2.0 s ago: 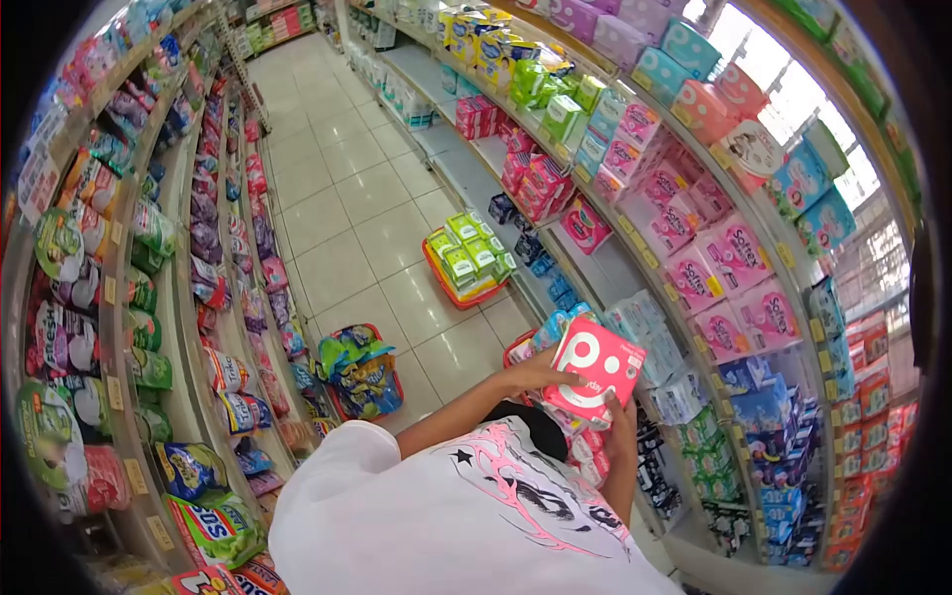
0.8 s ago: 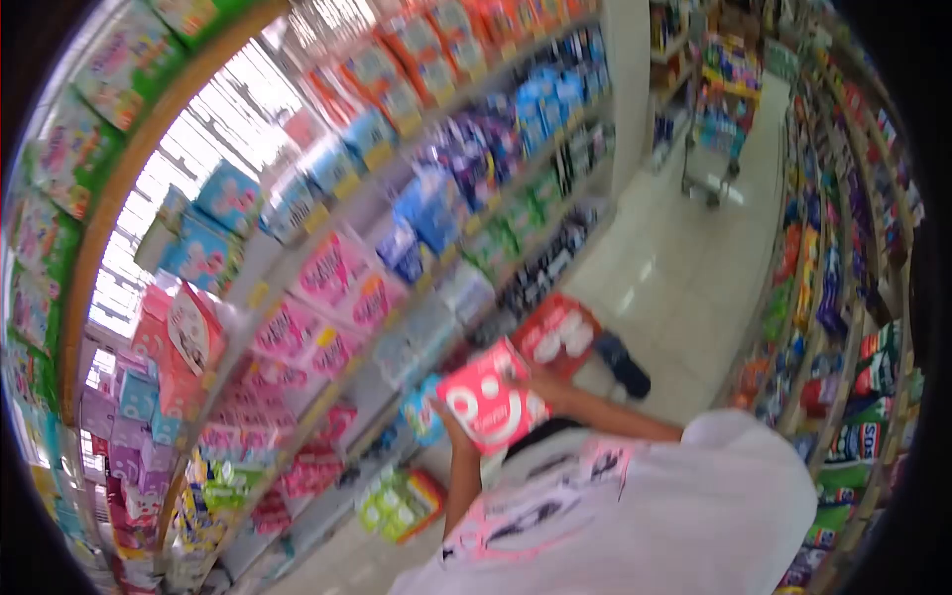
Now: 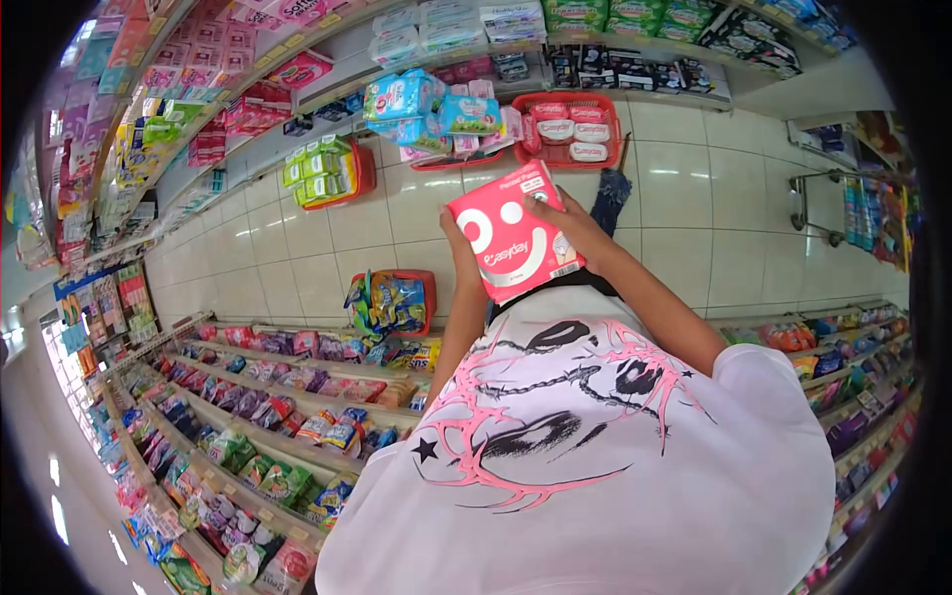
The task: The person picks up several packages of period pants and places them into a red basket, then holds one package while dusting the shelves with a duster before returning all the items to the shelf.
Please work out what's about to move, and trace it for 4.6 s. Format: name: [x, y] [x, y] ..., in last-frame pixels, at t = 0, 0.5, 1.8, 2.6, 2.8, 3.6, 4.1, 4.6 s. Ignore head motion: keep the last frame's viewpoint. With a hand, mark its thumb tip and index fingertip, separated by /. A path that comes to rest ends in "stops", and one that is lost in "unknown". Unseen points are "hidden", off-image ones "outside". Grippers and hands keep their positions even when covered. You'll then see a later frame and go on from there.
pink Easyday period pants package: [516, 231] [524, 221] [346, 214] [330, 231] [326, 242] [168, 229] [205, 262] [229, 295]
left hand: [440, 207]/[485, 200] [493, 215]/[498, 211] [175, 549]/[152, 559] [194, 568]/[174, 575] [196, 576]/[175, 582] [199, 464]/[196, 461] [215, 341]/[199, 306] [240, 327]/[228, 301]
right hand: [530, 200]/[533, 194] [546, 194]/[540, 185] [342, 211]/[358, 197] [330, 232]/[342, 214] [323, 244]/[336, 223] [135, 233]/[172, 187] [179, 250]/[204, 217] [239, 312]/[237, 254]

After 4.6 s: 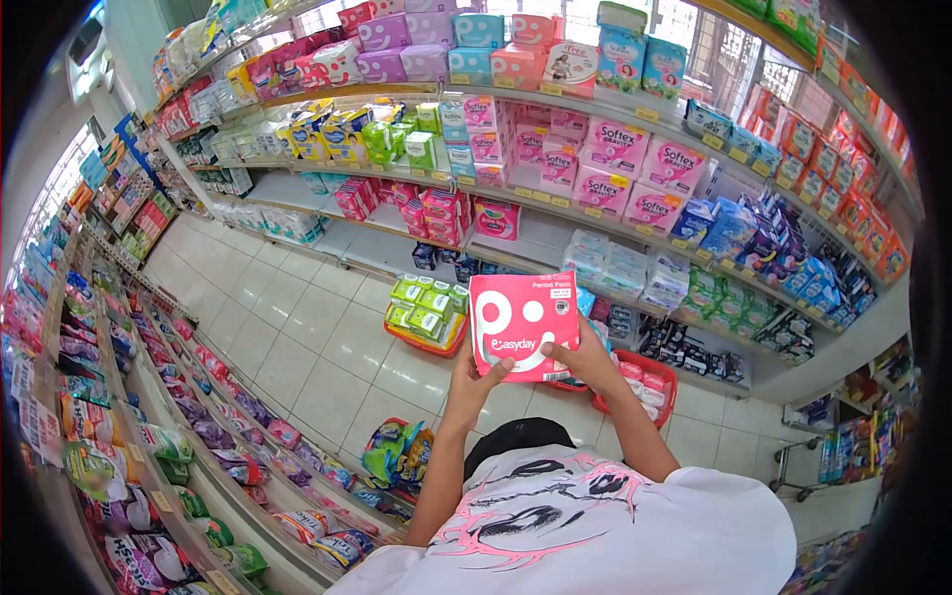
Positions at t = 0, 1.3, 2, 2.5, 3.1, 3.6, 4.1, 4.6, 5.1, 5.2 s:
pink Easyday period pants package: [524, 326] [512, 362] [496, 347] [519, 411] [542, 513] [585, 477] [589, 451] [607, 450] stops
red basket of Easyday packages: [638, 390] [638, 390] [638, 390] [638, 390] [638, 390] [635, 395] [623, 421] [624, 421] [618, 427] [628, 415]
left hand: [511, 360]/[494, 330] [497, 376]/[467, 348] [484, 360]/[471, 339] [524, 395]/[515, 390] [541, 487]/[542, 498] [588, 460]/[584, 462] [602, 443]/[571, 430] [601, 449]/[613, 436] [589, 435]/[596, 419] [584, 428]/[580, 414]
right hand: [543, 346]/[557, 304] [521, 379]/[529, 344] [531, 354]/[537, 329] [563, 407]/[556, 408] [615, 430]/[612, 439] [629, 423]/[627, 425] [621, 465]/[620, 476] [656, 431]/[659, 432] [650, 434]/[653, 441] [656, 432]/[655, 440]

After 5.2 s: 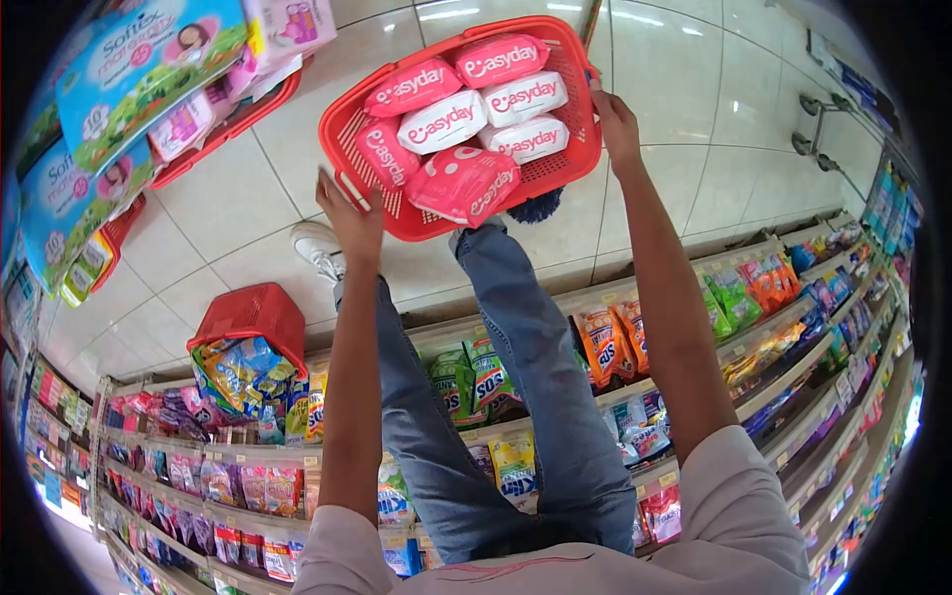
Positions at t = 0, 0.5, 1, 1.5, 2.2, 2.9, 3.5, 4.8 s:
pink Easyday period pants package: [464, 183] [464, 183] [464, 183] [438, 220] [213, 392] [107, 485] [102, 458] [74, 294]
red basket of Easyday packages: [461, 126] [457, 120] [459, 125] [391, 192] [149, 426] [81, 496] [82, 464] [49, 321]
fluffy blue duster: [535, 205] [535, 205] [602, 102] [606, 276] [217, 465] [94, 475] [97, 453] [52, 337]
left hand: [361, 185]/[325, 167] [363, 181]/[350, 172] [366, 182]/[352, 175] [379, 225]/[374, 222] [174, 417]/[179, 404] [102, 500]/[104, 493] [96, 474]/[101, 467] [72, 319]/[62, 307]
right hand: [592, 92]/[595, 102] [558, 24]/[587, 23] [599, 56]/[592, 51] [555, 180]/[561, 182] [184, 416]/[192, 407] [107, 492]/[98, 475] [87, 447]/[87, 440] [45, 331]/[50, 324]

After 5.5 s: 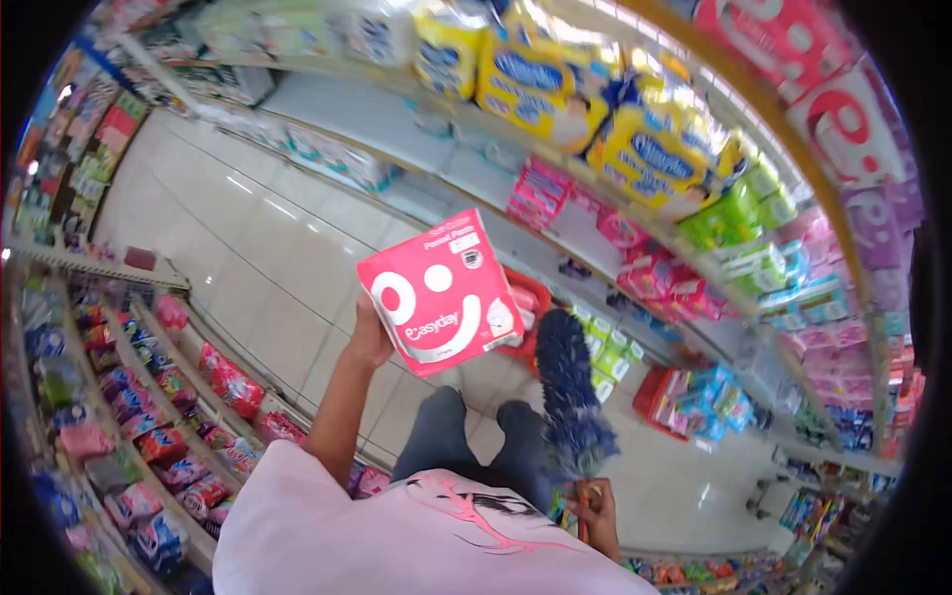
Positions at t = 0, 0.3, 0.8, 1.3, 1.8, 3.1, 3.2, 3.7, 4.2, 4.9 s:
pink Easyday period pants package: [440, 292] [440, 294] [543, 360] [616, 263] [568, 237] [542, 310] [520, 315] [569, 212] [508, 258] [431, 240]
fluffy blue duster: [571, 399] [582, 360] [693, 305] [592, 354] [693, 291] [636, 230] [595, 211] [511, 306] [648, 286] [663, 368]
left hand: [379, 295]/[410, 278] [388, 320]/[422, 282] [474, 364]/[517, 329] [530, 301]/[569, 281] [510, 212]/[549, 206] [519, 277]/[568, 295] [507, 258]/[548, 270] [454, 221]/[518, 218] [443, 223]/[481, 215] [399, 248]/[443, 238]
right hand: [566, 508]/[578, 493] [584, 481]/[583, 484] [639, 459]/[670, 420] [662, 468]/[674, 421] [671, 428]/[685, 407] [626, 394]/[609, 367] [604, 416]/[618, 367] [591, 463]/[598, 437] [647, 446]/[669, 427] [636, 431]/[659, 425]

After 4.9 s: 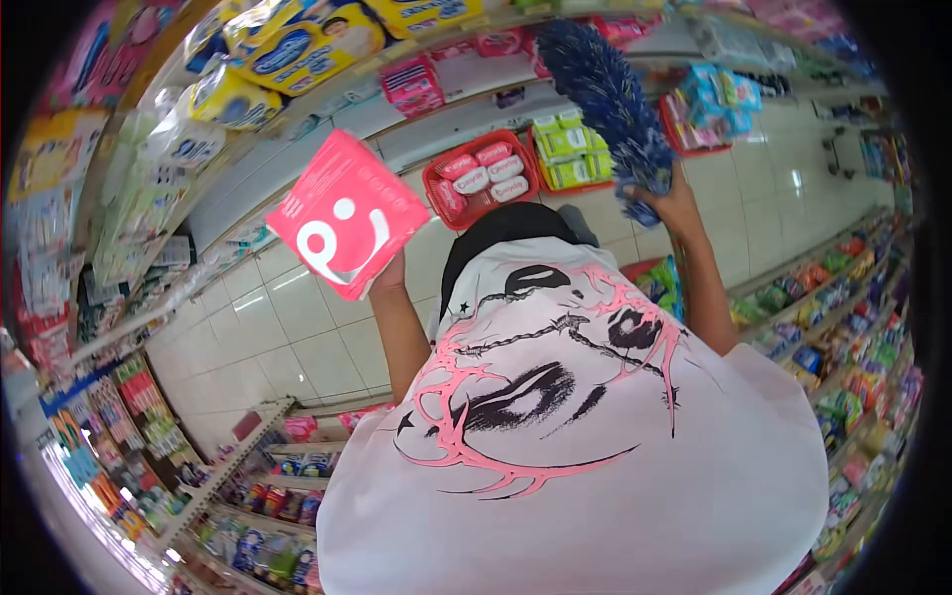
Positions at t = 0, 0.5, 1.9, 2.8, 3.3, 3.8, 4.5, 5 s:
pink Easyday period pants package: [348, 214] [397, 222] [553, 59] outside hidden hidden hidden hidden
fluffy blue duster: [610, 116] [615, 264] hidden hidden hidden hidden hidden hidden
left hand: [338, 241]/[353, 205] [364, 239]/[398, 201] [561, 59]/[474, 38] [558, 31]/outside [458, 43]/outside [431, 154]/[408, 133] [419, 192]/[405, 185] [405, 200]/[393, 193]
right hand: [637, 185]/[656, 163] [618, 279]/[620, 282] [636, 122]/[597, 47] [622, 10]/outside unknown

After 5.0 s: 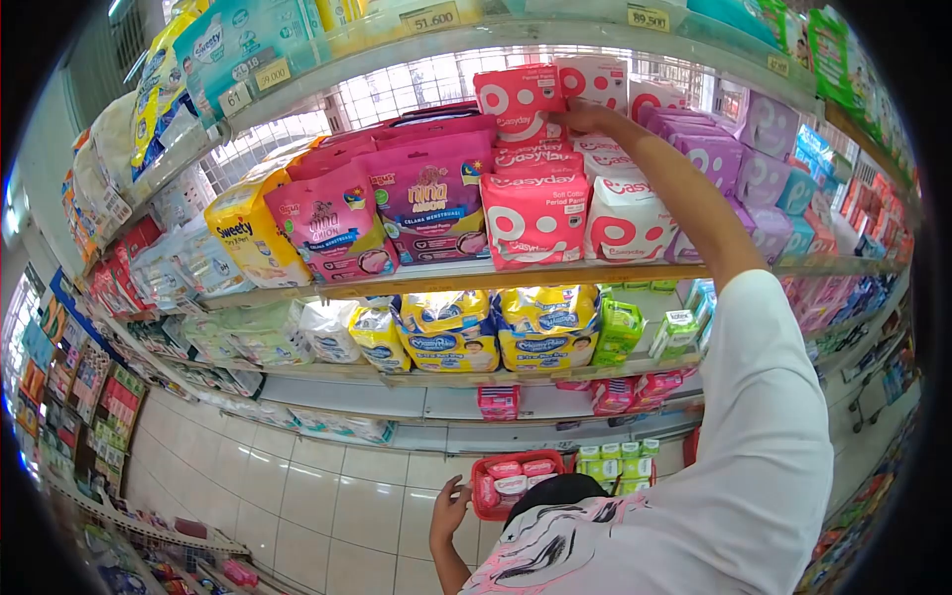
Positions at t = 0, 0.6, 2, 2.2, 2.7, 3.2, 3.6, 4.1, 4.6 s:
pink Easyday period pants package: [521, 104] [539, 133] [539, 133] [539, 133] [539, 133] [539, 133] hidden hidden hidden

